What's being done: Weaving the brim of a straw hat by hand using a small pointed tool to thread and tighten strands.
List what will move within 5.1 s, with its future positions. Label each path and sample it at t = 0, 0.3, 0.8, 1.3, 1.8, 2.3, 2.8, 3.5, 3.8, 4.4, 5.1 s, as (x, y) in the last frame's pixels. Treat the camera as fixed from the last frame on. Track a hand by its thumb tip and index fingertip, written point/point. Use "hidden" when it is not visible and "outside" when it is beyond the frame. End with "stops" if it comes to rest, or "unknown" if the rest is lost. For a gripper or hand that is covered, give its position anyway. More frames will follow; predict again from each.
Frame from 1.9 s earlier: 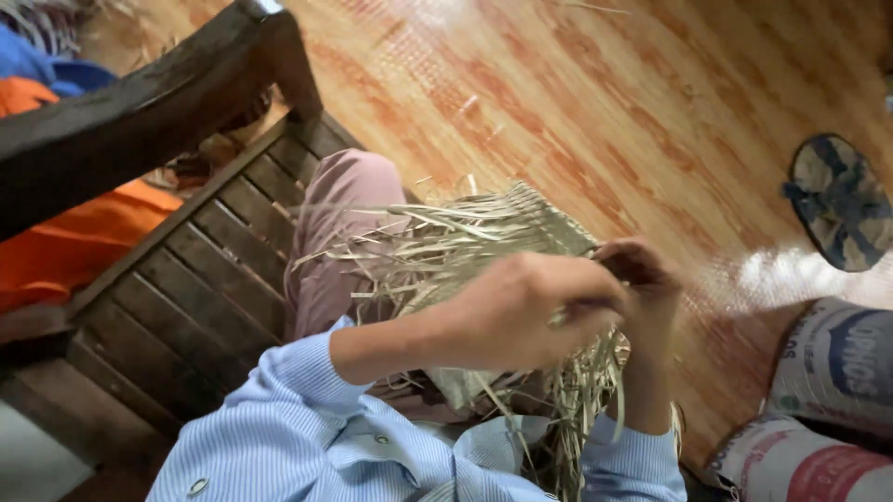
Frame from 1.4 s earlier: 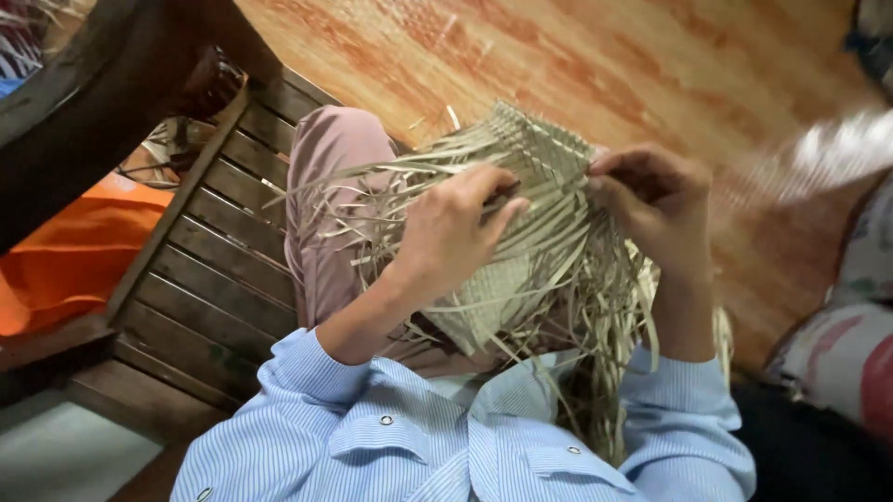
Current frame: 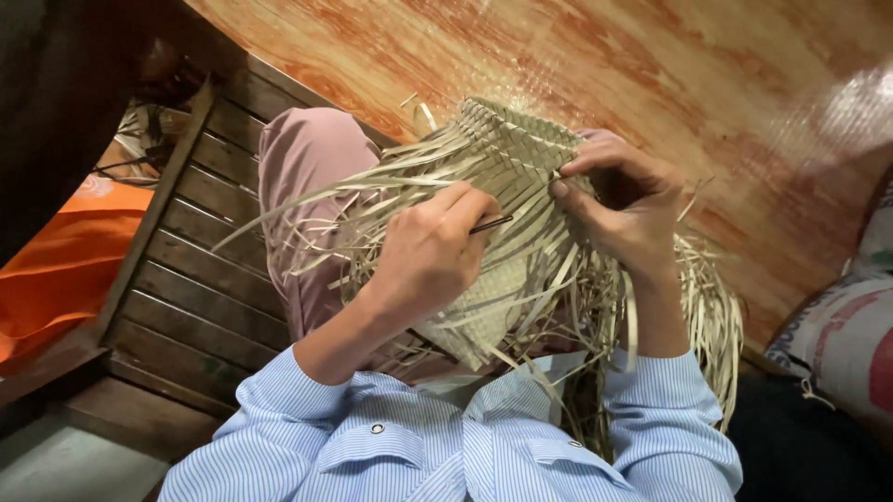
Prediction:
partly woven straw hat: (505, 230) (502, 234) (505, 238) (516, 249) (496, 296) (502, 270) (502, 266) (496, 261) (502, 252) (491, 250) (485, 248)
black-handled pointed tool: (481, 226) (475, 233) (471, 237) (505, 221) (553, 198) (520, 214) (493, 227) (487, 206) (510, 206) (462, 181) hidden
left hand: (487, 227)/(495, 220) (476, 236)/(486, 227) (470, 239)/(482, 230) (510, 238)/(490, 199) (574, 238)/(557, 201) (484, 230)/(484, 213) (502, 242)/(491, 235) (489, 221)/(481, 209) (497, 209)/(487, 202) (480, 198)/(475, 186) (297, 305)/(304, 296)
right hand: (546, 189)/(564, 173) (536, 187)/(556, 173) (546, 179)/(572, 168) (559, 185)/(604, 166) (569, 260)/(605, 193) (559, 213)/(561, 216) (544, 230)/(539, 230) (549, 193)/(547, 221) (560, 165)/(567, 197) (532, 170)/(539, 189) (563, 150)/(571, 168)

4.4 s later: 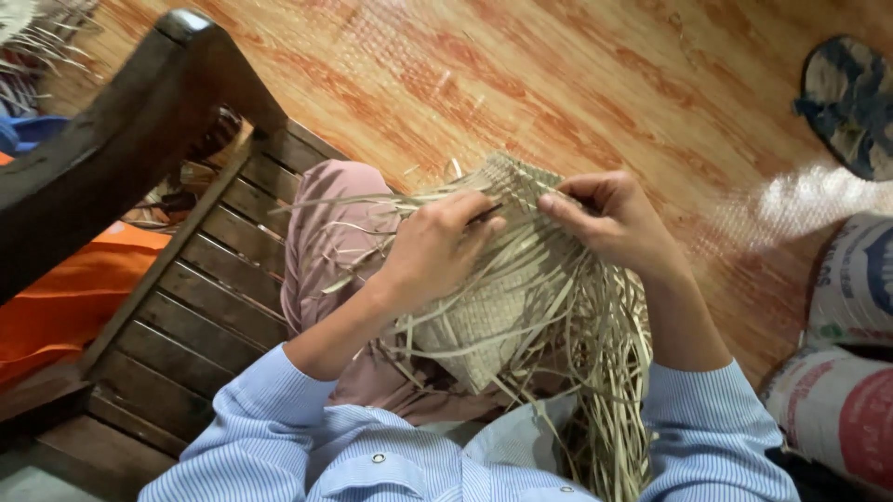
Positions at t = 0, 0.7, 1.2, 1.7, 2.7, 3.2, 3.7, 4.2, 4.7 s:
partly woven straw hat: (505, 272) (494, 278) (500, 271) (503, 259) (520, 260) (522, 257) (524, 255) (509, 258) (508, 280)
left hand: (497, 228)/(492, 219) (299, 345)/(307, 336) (314, 408)/(294, 421) (306, 396)/(295, 412) (300, 404)/(299, 387) (540, 201)/(544, 157) outside/(468, 10) (485, 148)/(502, 113) (554, 231)/(541, 241)
right hand: (540, 207)/(545, 222) (560, 197)/(566, 212) (552, 182)/(558, 203) (610, 183)/(600, 185) (628, 233)/(628, 248) unknown

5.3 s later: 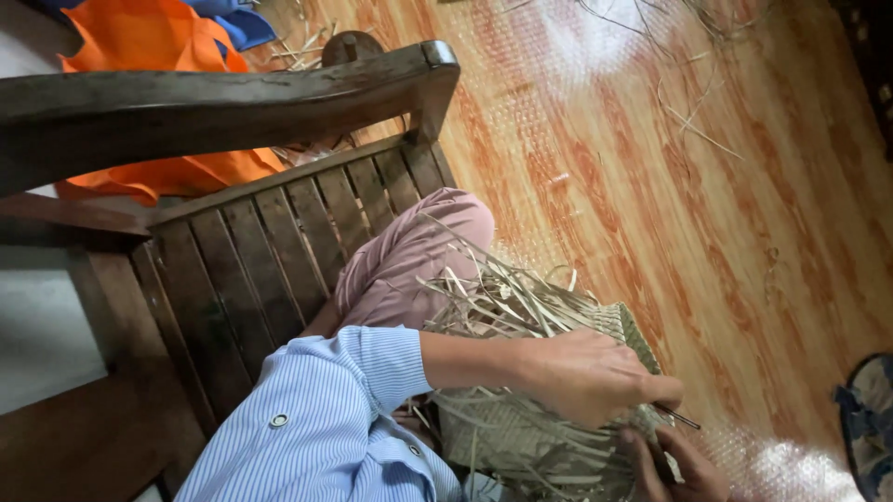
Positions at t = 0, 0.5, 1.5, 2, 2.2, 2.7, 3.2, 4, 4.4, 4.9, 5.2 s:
partly woven straw hat: (547, 404) (543, 400) (594, 389) (601, 395) (603, 395) (605, 395) (615, 404) (598, 404) (592, 395) (568, 402) (586, 406)
black-handled pointed tool: (673, 414) (636, 396) (577, 366) (586, 363) (581, 369) (573, 370) hidden hidden hidden hidden (630, 383)
left hand: (604, 392)/(649, 404) (631, 373)/(688, 362) (569, 370)/(612, 379) (593, 365)/(621, 375) (593, 378)/(621, 382) (592, 379)/(622, 376) (615, 390)/(625, 382) (604, 382)/(620, 387) (603, 378)/(616, 380) (595, 373)/(613, 383) (613, 380)/(621, 381)
right hand: (629, 433)/(632, 431) (624, 396)/(629, 431) (660, 378)/(646, 379) (647, 382)/(643, 392) (644, 383)/(644, 389) (645, 394)/(640, 392) (638, 396)/(633, 390) (633, 388)/(621, 385) (628, 382)/(618, 378) (608, 393)/(617, 397) (657, 416)/(655, 408)

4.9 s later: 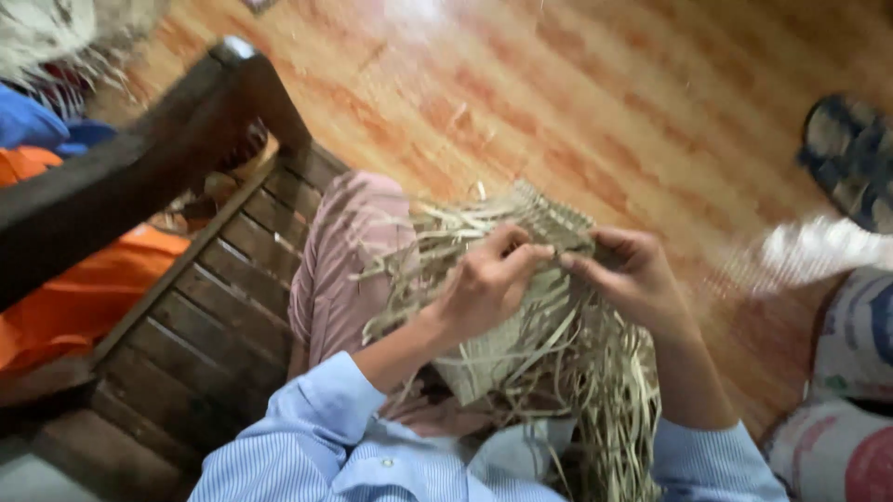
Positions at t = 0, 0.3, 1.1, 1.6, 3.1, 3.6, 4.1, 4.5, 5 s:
partly woven straw hat: (519, 293) (529, 288) (516, 295) (526, 297) (527, 295) (533, 293) (523, 273) stops
black-handled pointed tool: hidden (568, 246) (517, 260) (531, 272) hidden hidden (533, 219) stops
long straw strand: hidden hidden hidden hidden outside (763, 443) (709, 354) (751, 270) (733, 311)
left hand: (532, 255)/(549, 254) (549, 251)/(553, 248) (567, 263)/(567, 249) (589, 259)/(611, 230) (601, 241)/(610, 230) (610, 295)/(606, 282) (673, 352)/(688, 339) (639, 290)/(640, 298) (623, 335)/(617, 335)
right hand: (550, 265)/(558, 263) (601, 258)/(596, 254) (596, 256)/(611, 241) (573, 292)/(607, 276) outside unknown

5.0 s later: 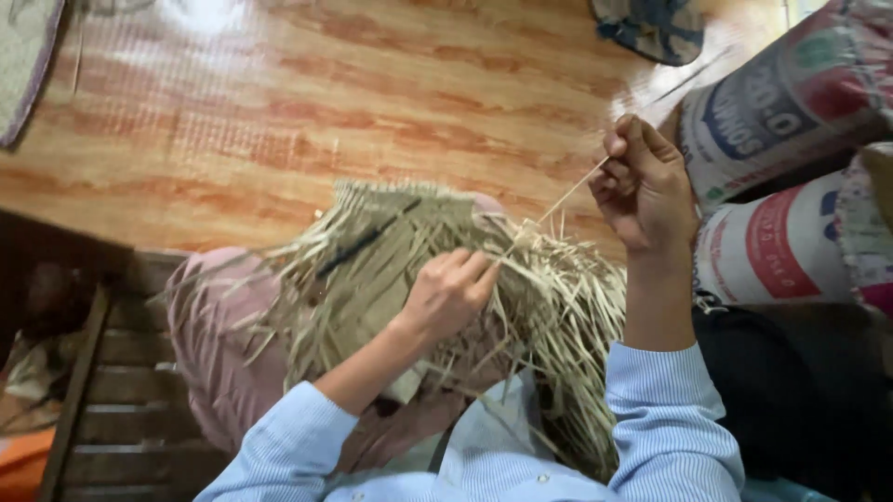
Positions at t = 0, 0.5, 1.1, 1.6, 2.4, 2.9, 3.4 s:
long straw strand: (555, 206) (507, 181) (443, 148) hidden hidden hidden hidden
left hand: (493, 274)/(490, 277) (506, 210)/(508, 168) (455, 150)/(448, 126) (386, 173)/(389, 192) (370, 254)/(366, 265) (367, 284)/(358, 306) (245, 340)/(260, 347)
right hand: (632, 126)/(616, 126) (507, 199)/(511, 211) (457, 165)/(457, 159) (416, 176)/(413, 180) (396, 257)/(391, 249) (376, 312)/(400, 288) (552, 212)/(539, 198)

